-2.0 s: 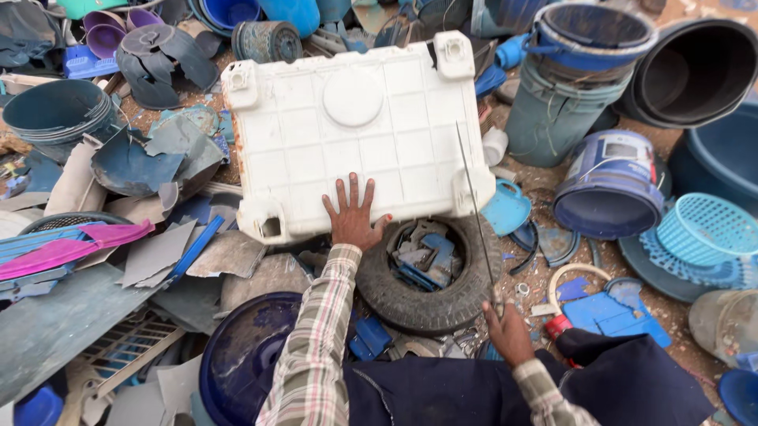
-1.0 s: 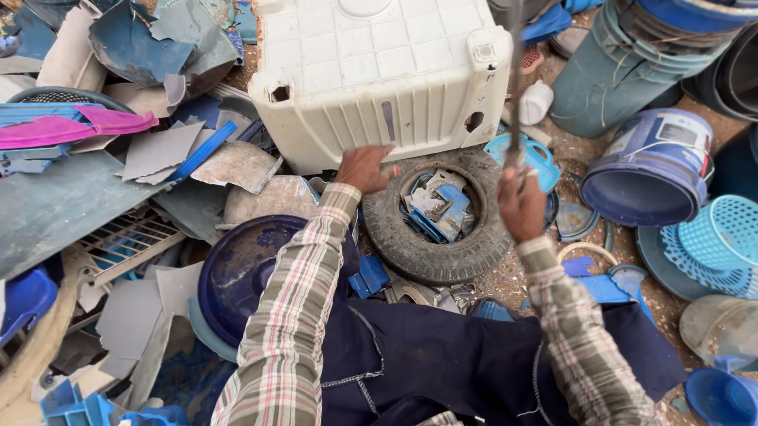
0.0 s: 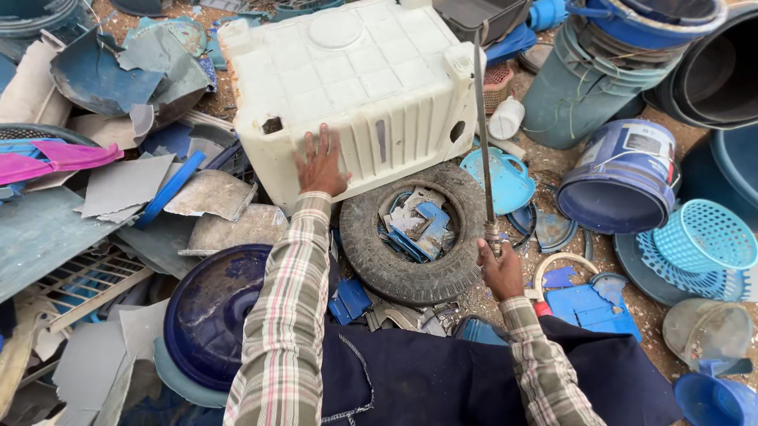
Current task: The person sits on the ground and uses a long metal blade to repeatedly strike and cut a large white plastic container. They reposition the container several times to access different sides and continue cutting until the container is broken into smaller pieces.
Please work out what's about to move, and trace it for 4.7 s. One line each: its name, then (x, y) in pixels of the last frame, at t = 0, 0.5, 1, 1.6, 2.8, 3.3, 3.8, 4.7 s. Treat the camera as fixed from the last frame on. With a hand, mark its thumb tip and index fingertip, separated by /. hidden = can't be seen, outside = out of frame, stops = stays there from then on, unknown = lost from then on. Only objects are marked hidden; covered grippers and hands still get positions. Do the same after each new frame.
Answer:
large white plastic container: (349, 95) (351, 90) (357, 101) (360, 103) (370, 94) (368, 98) (393, 117) (383, 96)
long metal machete: (484, 148) (661, 243) (507, 261) (490, 214) (519, 120) (515, 131) outside hidden
left hand: (353, 175)/(341, 126) (349, 179)/(339, 139) (354, 183)/(344, 171) (327, 211)/(325, 200) (372, 156)/(356, 101) (376, 167)/(389, 131) (394, 216)/(424, 197) (391, 201)/(419, 175)
right hand: (479, 242)/(485, 253) (546, 206)/(550, 203) (497, 280)/(511, 292) (482, 271)/(496, 281) (508, 222)/(509, 229) (510, 230)/(506, 239) (747, 142)/outside (707, 134)/(717, 122)

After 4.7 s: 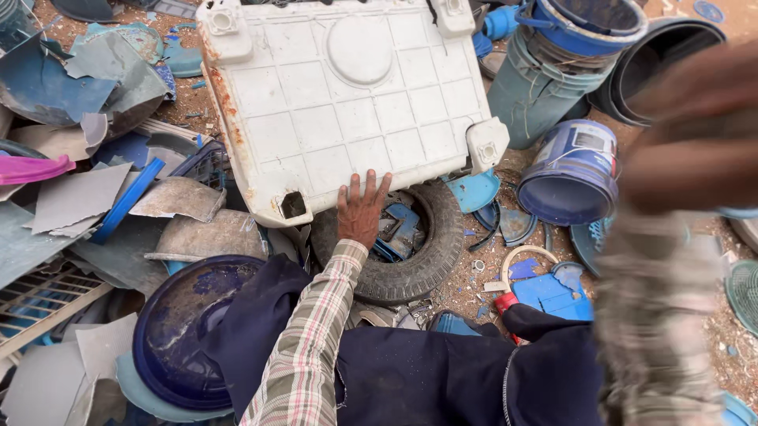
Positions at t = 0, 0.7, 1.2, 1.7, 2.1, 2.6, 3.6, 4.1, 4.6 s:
large white plastic container: (349, 104) (343, 112) (349, 113) (352, 113) (339, 119) (341, 140) (293, 156) (332, 105) (331, 122)
long metal machete: hidden hidden (567, 114) (560, 124) (555, 130) (470, 173) (575, 210) (526, 174) (437, 144)
left hand: (361, 204)/(387, 178) (364, 212)/(389, 189) (367, 206)/(389, 178) (361, 214)/(389, 190) (355, 235)/(387, 208) (355, 246)/(379, 221) (441, 135)/(438, 120) (187, 91)/(143, 95) (191, 193)/(176, 190)

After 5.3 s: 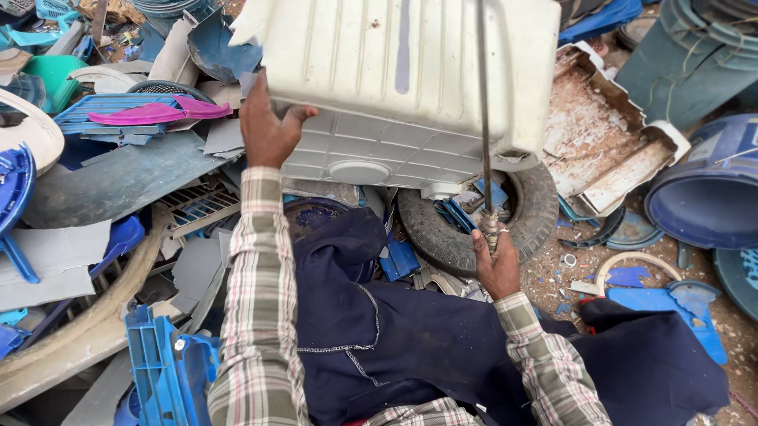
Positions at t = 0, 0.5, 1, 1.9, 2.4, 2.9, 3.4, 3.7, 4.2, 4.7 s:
large white plastic container: (397, 95) (405, 69) (415, 59) (434, 97) (488, 133) (489, 137) (464, 126) (423, 100) (412, 77) (410, 63)
long metal machete: (486, 118) (519, 108) (723, 204) (532, 187) (679, 227) (636, 227) (598, 226) (592, 210) (514, 178) (548, 111)
left hand: (316, 101)/(272, 70) (338, 37)/(287, 1) (341, 32)/outside (354, 43)/(340, 46) (381, 109)/(362, 97) (385, 153)/(368, 156) (347, 116)/(337, 127) (301, 27)/(303, 55) outside outside
right hand: (476, 233)/(484, 228) (497, 210)/(495, 228) (576, 173)/(564, 178) (475, 269)/(477, 275) (594, 321)/(590, 322) outside (583, 324)/(573, 350) (539, 342)/(544, 338) (508, 272)/(517, 271) (523, 209)/(528, 210)

